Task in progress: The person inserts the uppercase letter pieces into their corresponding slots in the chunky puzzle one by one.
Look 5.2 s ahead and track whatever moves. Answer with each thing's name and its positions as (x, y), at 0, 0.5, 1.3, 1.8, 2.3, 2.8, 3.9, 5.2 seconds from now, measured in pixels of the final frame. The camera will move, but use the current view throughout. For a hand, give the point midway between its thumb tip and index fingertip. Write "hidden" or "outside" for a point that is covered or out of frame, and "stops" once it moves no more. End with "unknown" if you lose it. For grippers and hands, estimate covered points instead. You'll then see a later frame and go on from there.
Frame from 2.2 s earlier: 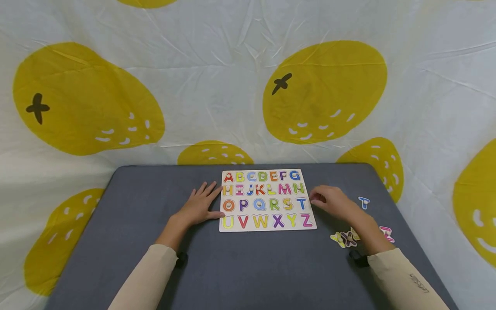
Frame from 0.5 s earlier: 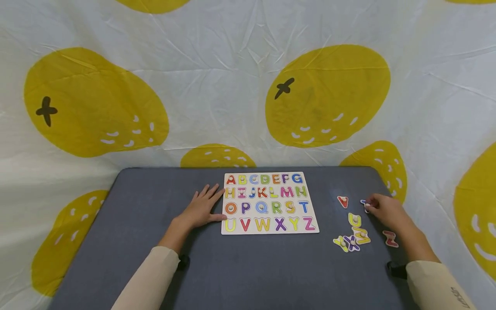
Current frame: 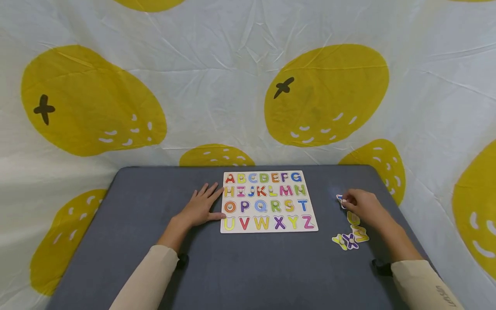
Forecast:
blue letter T piece: (341, 201) (312, 202) (303, 204) stops
yellow letter U piece: (353, 219) (353, 219) (353, 219) (353, 219) (353, 219) (354, 219) (351, 213) (267, 208)
right hand: (348, 204) (318, 203) (308, 206) (307, 206) (325, 207) (355, 217) (357, 217) (272, 210)

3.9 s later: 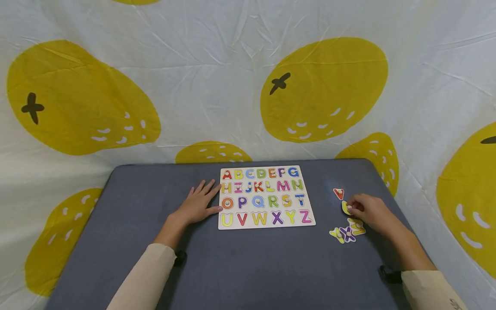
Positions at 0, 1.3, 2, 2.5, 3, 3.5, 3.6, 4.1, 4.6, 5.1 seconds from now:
yellow letter U piece: (347, 208) (265, 204) (230, 219) stops
right hand: (353, 211) (270, 206) (235, 220) (231, 220) (236, 218) (269, 207) (278, 206) (317, 199) (339, 193) (344, 196)

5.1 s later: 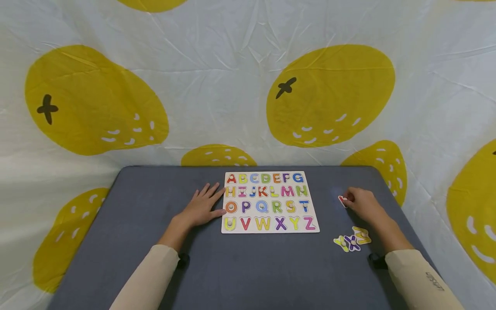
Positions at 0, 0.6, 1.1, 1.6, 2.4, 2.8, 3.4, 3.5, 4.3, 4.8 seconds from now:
red letter V piece: (343, 201) (324, 199) (292, 200) (260, 213) (245, 222) stops
right hand: (350, 202) (331, 200) (297, 202) (264, 215) (248, 222) (256, 217) (315, 207) (326, 208) (367, 234) (369, 234)

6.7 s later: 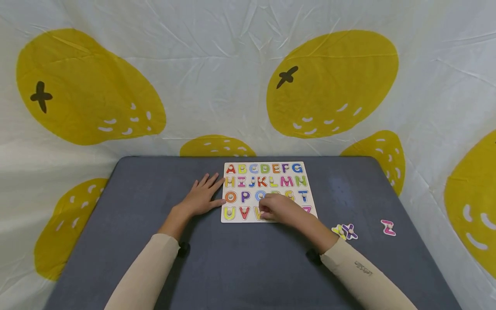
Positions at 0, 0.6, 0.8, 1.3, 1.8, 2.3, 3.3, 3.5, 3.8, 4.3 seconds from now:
purple letter X piece: (350, 232) (350, 232) (350, 232) (350, 232) (350, 232) (350, 231) (347, 222) (334, 218) (315, 214) (291, 213)
right hand: (266, 216) (265, 214) (269, 211) (304, 204) (343, 214) (356, 229) (353, 225) (341, 220) (323, 216) (297, 215)

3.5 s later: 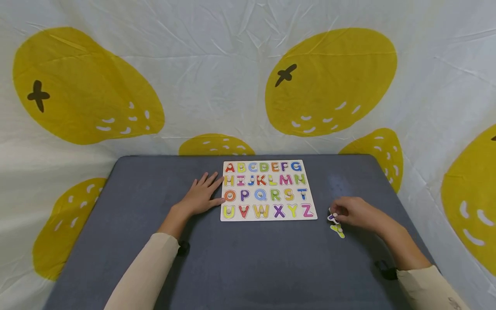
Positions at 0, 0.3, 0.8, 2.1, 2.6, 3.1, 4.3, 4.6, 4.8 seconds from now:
purple letter X piece: (332, 216) (314, 212) (290, 211) (279, 211) stops
yellow-green letter Y piece: (338, 230) (338, 230) (338, 230) (338, 230) (338, 230) (337, 230) (303, 212) (296, 212) (293, 210)
right hand: (340, 218) (322, 214) (296, 213) (302, 208) (334, 219) (344, 233) (311, 215) (303, 215) (299, 214)

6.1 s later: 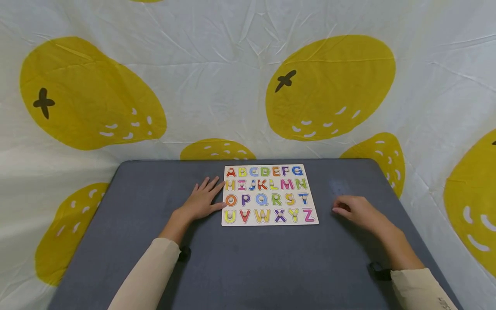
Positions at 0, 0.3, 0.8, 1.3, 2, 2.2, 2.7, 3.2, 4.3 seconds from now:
pink letter Z piece: (389, 228) (389, 228) (389, 228) (390, 229) (367, 220) (354, 217) (330, 212) (312, 212) (308, 216)
right hand: (340, 212) (354, 214) (384, 219) (394, 230) (373, 221) (360, 218) (338, 215) (321, 217) (312, 219)

